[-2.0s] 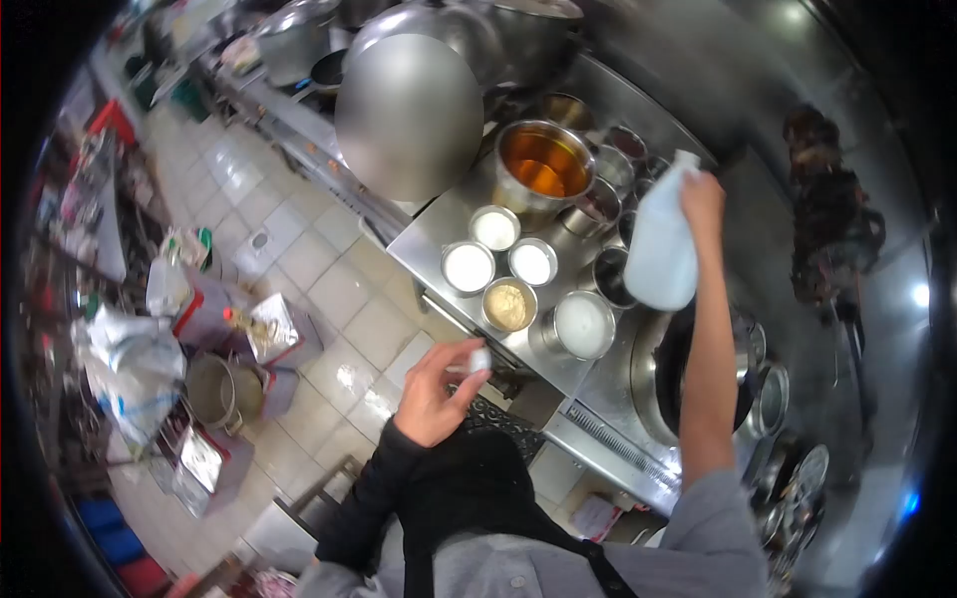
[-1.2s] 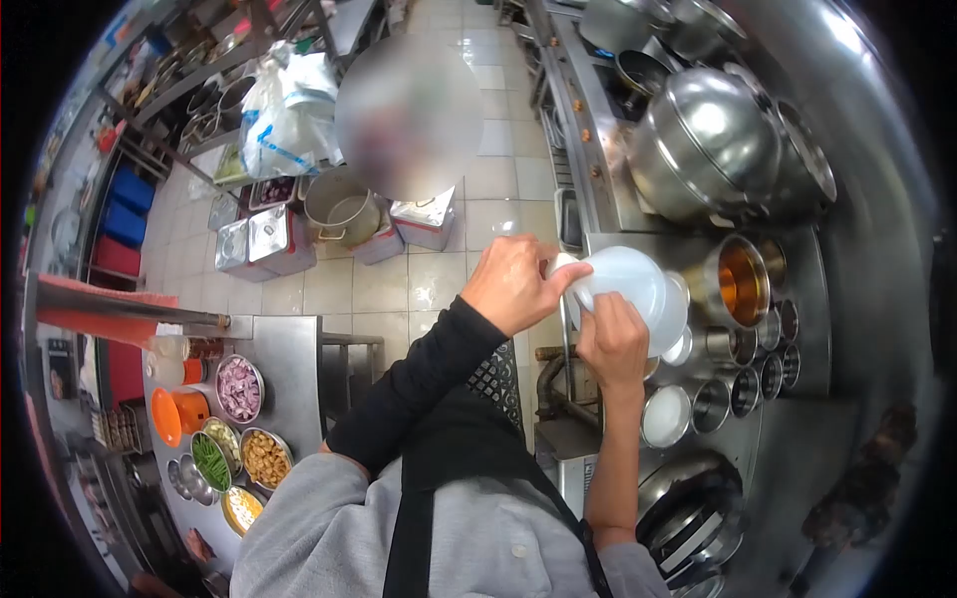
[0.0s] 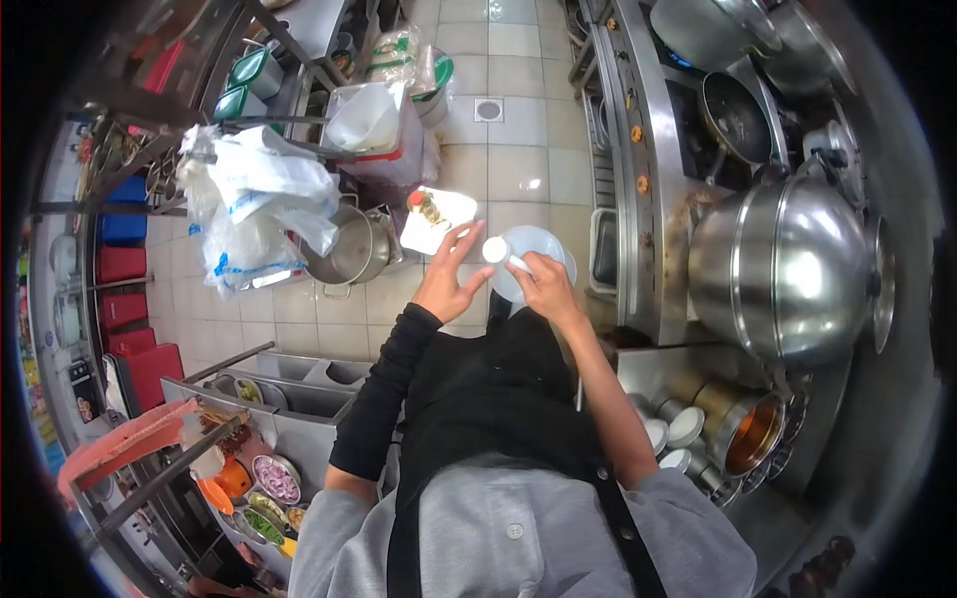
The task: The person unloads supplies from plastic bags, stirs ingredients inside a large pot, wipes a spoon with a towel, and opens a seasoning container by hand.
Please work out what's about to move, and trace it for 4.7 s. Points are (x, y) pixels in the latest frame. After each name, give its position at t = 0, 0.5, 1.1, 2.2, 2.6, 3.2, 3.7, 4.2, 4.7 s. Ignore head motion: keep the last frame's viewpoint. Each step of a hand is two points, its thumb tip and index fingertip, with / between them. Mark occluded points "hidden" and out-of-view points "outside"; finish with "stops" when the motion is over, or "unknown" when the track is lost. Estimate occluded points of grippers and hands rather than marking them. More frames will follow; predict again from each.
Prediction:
translucent white plastic jug: (531, 260) (567, 124) outside outside outside outside outside outside (517, 120)
white jug cap: (495, 250) (570, 106) outside hidden hidden hidden outside outside (537, 148)
oil bottle with red cap: (428, 209) (421, 201) (461, 45) outside outside outside outside (540, 1) (574, 112)
left hand: (491, 270)/(483, 226) (436, 216)/(418, 192) (456, 34)/(450, 30) outside outside outside outside outside (574, 83)/(583, 117)
right hand: (514, 268)/(526, 270) (577, 120)/(585, 123) outside outside outside outside outside outside (510, 127)/(507, 140)

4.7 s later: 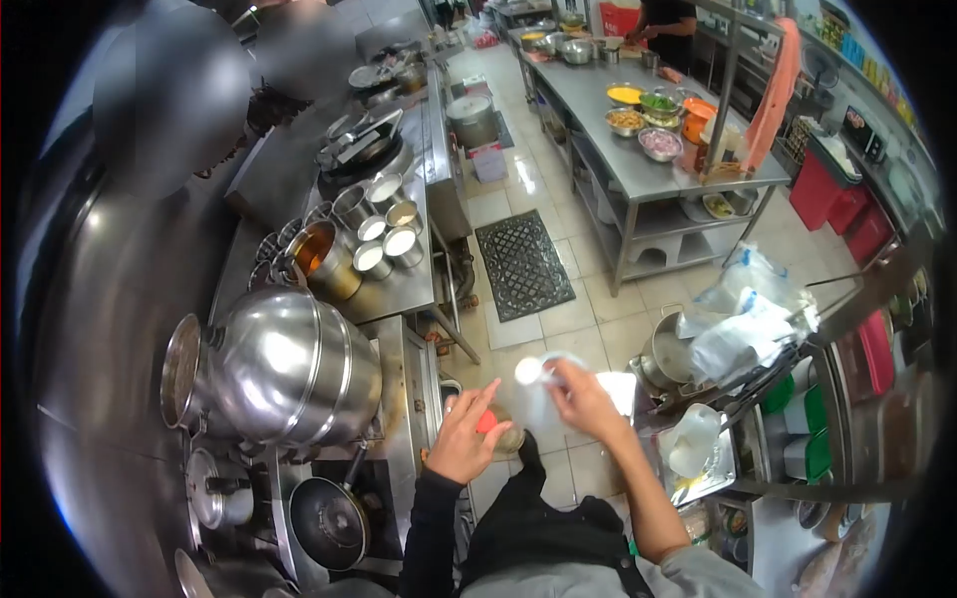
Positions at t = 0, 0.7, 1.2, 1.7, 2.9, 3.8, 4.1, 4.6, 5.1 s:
translucent white plastic jug: (547, 395) (584, 200) (511, 89) (515, 39) outside outside outside outside outside
white jug cap: (528, 371) (586, 168) (487, 85) (512, 34) outside outside outside outside outside
oil bottle with red cap: (502, 434) (492, 179) (485, 94) (498, 47) (486, 1) (489, 3) (492, 0) outside outside
left hand: (507, 430)/(498, 388) (492, 175)/(492, 163) (492, 88)/(488, 76) (490, 40)/(492, 34) outside (463, 5)/(465, 3) outside (465, 18)/(466, 19) (450, 36)/(450, 36)
right hand: (552, 388)/(551, 371) (574, 199)/(583, 185) (486, 106)/(485, 94) (500, 48)/(508, 41) (484, 1)/(487, 0) (489, 0)/(491, 1) outside outside outside

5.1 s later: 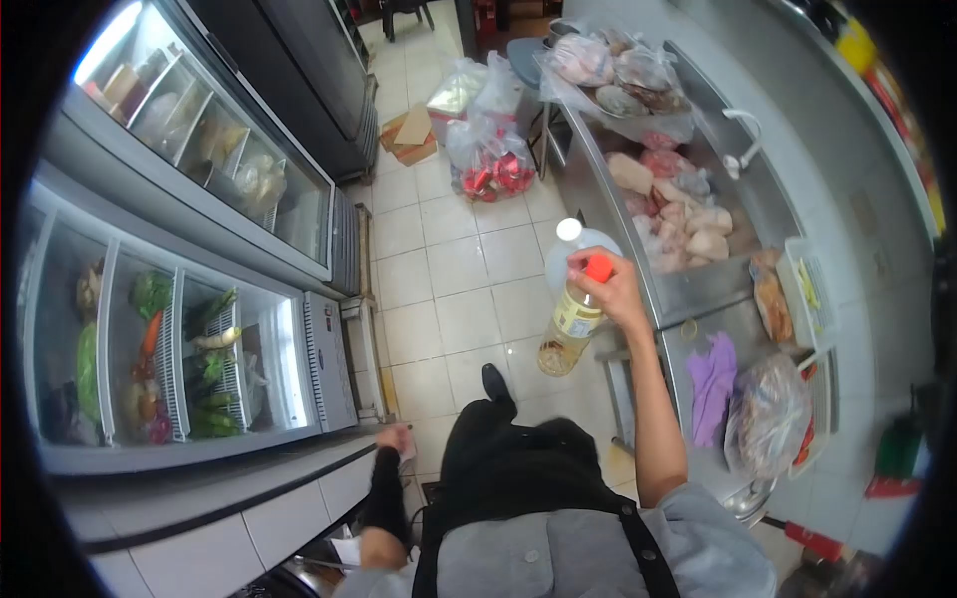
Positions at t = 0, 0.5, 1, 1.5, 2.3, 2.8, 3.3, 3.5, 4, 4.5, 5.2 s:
translucent white plastic jug: (577, 256) (532, 121) (503, 78) (501, 107) (503, 124) (503, 122) (497, 109) (506, 111) (508, 126) stops
white jug cap: (568, 230) (532, 111) (504, 73) (503, 103) (483, 120) (479, 118) (491, 105) (490, 104) (488, 116) stops
oil bottle with red cap: (573, 321) (523, 154) (491, 93) (485, 118) (486, 127) (487, 132) (480, 121) (493, 123) (486, 137) (495, 136) (497, 136)
clear plastic bag of empty bottles: (471, 141) (471, 141) (471, 141) (472, 133) (469, 133) (474, 127) (475, 109) (476, 118) (473, 127) stops
left hand: (401, 429)/(406, 436) (447, 210)/(451, 209) (445, 138)/(448, 142) (480, 127)/(477, 130) (465, 135)/(460, 135) (468, 135)/(469, 138) (475, 109)/(478, 100) (475, 117)/(473, 109) (463, 115)/(462, 116) (479, 124)/(482, 120) (480, 129)/(477, 130)
right hand: (572, 274)/(575, 261) (528, 128)/(533, 127) (494, 83)/(498, 84) (492, 108)/(494, 110) (480, 126)/(482, 126) (478, 124)/(479, 124) (483, 110)/(486, 115) (485, 111)/(487, 113) (481, 123)/(485, 125) stops

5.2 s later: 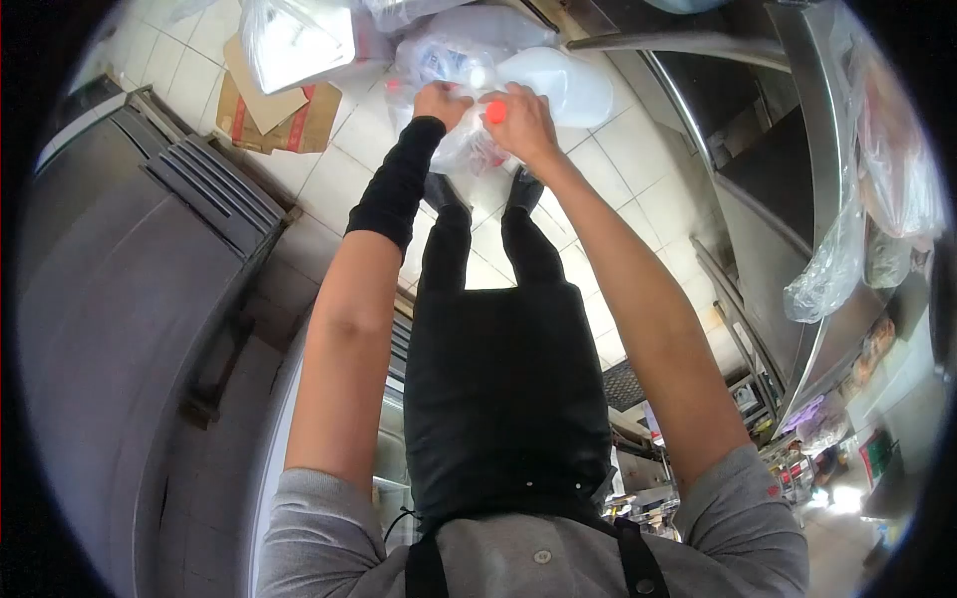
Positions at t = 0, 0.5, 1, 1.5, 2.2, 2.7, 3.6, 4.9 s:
translucent white plastic jug: (558, 87) (555, 74) (603, 104) (549, 79) (555, 61) (569, 99) (596, 133) (688, 176)
white jug cap: (481, 78) (470, 78) (546, 75) (465, 69) (466, 63) (489, 75) hidden (604, 152)
oil bottle with red cap: (559, 147) (561, 143) (570, 171) (553, 162) (527, 149) (527, 171) (570, 218) (609, 287)
clear plastic bag of empty bottles: (453, 93) (446, 84) (464, 86) (453, 82) (442, 76) (457, 79) (463, 93) (457, 122)
left hand: (469, 100)/(448, 89) (472, 103)/(453, 87) (428, 86)/(410, 74) (473, 92)/(441, 79) (464, 82)/(455, 60) (475, 105)/(466, 76) (471, 131)/(443, 123) (507, 186)/(493, 158)
right hand: (488, 117)/(484, 103) (483, 125)/(483, 106) (536, 115)/(543, 100) (477, 105)/(477, 93) (489, 103)/(480, 85) (512, 112)/(501, 102) (531, 135)/(511, 138) (626, 215)/(581, 172)

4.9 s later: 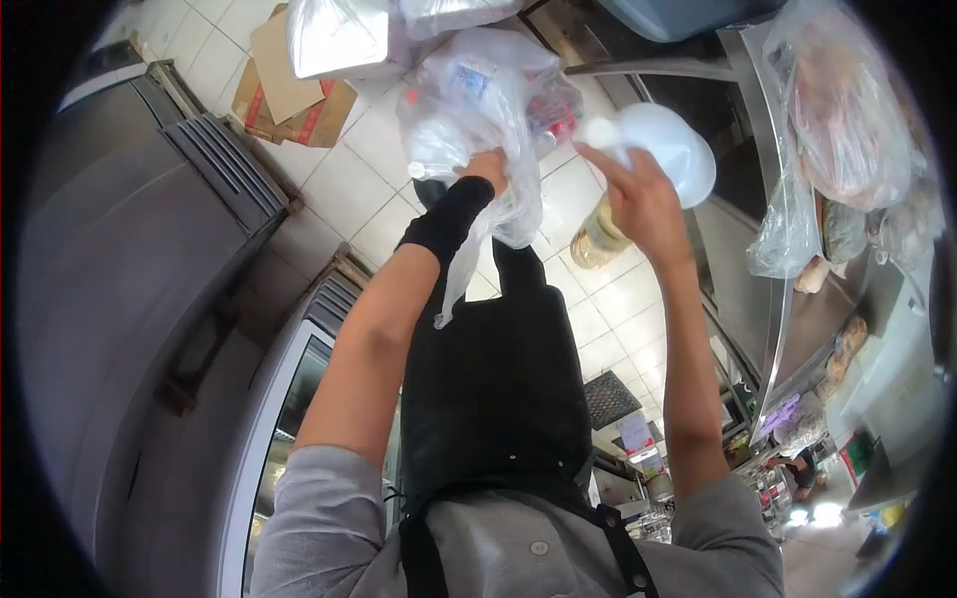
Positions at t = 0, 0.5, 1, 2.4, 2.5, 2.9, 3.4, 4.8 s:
translucent white plastic jug: (661, 155) (683, 179) (511, 134) (428, 109) (428, 109) hidden hidden hidden
white jug cap: (600, 133) (735, 192) (670, 119) hidden hidden hidden hidden hidden
oil bottle with red cap: (603, 235) (628, 295) (590, 320) hidden hidden hidden hidden hidden
clear plastic bag of empty bottles: (471, 123) (472, 120) (403, 120) (448, 112) (452, 109) (500, 101) (527, 126) (520, 133)
left hand: (509, 181)/(498, 157) (464, 100)/(406, 66) (380, 65)/(382, 78) (311, 114)/(318, 92) (312, 121)/(307, 92) (469, 230)/(442, 155) (409, 129)/(423, 126) (607, 194)/(601, 183)
right hand: (614, 183)/(584, 143) (697, 231)/(698, 200) (620, 235)/(625, 202) (578, 148)/(597, 133) (584, 130)/(582, 103) (670, 41)/(659, 20) (671, 202)/(676, 177) (424, 162)/(424, 163)

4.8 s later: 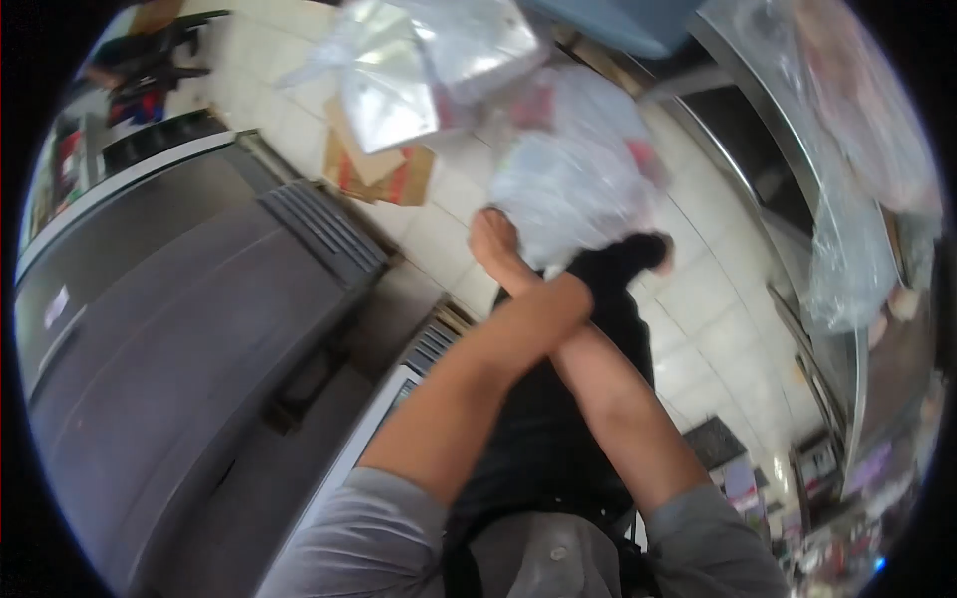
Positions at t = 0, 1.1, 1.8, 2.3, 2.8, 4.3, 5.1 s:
translucent white plastic jug: hidden (504, 150) (534, 144) (539, 134) hidden hidden hidden
clear plastic bag of empty bottles: (568, 187) (534, 156) (561, 157) (565, 140) (553, 140) (564, 146) (567, 149)
left hand: (670, 239)/(665, 226) (615, 138)/(610, 128) (514, 205)/(510, 172) (604, 178)/(602, 165) (580, 156)/(556, 138) (537, 177)/(525, 158) (551, 165)/(522, 144)
right hand: (480, 229)/(481, 229) (488, 236)/(487, 233) (610, 143)/(621, 137) (492, 177)/(497, 173) (519, 142)/(523, 146) (542, 182)/(551, 179) (556, 176)/(556, 167)

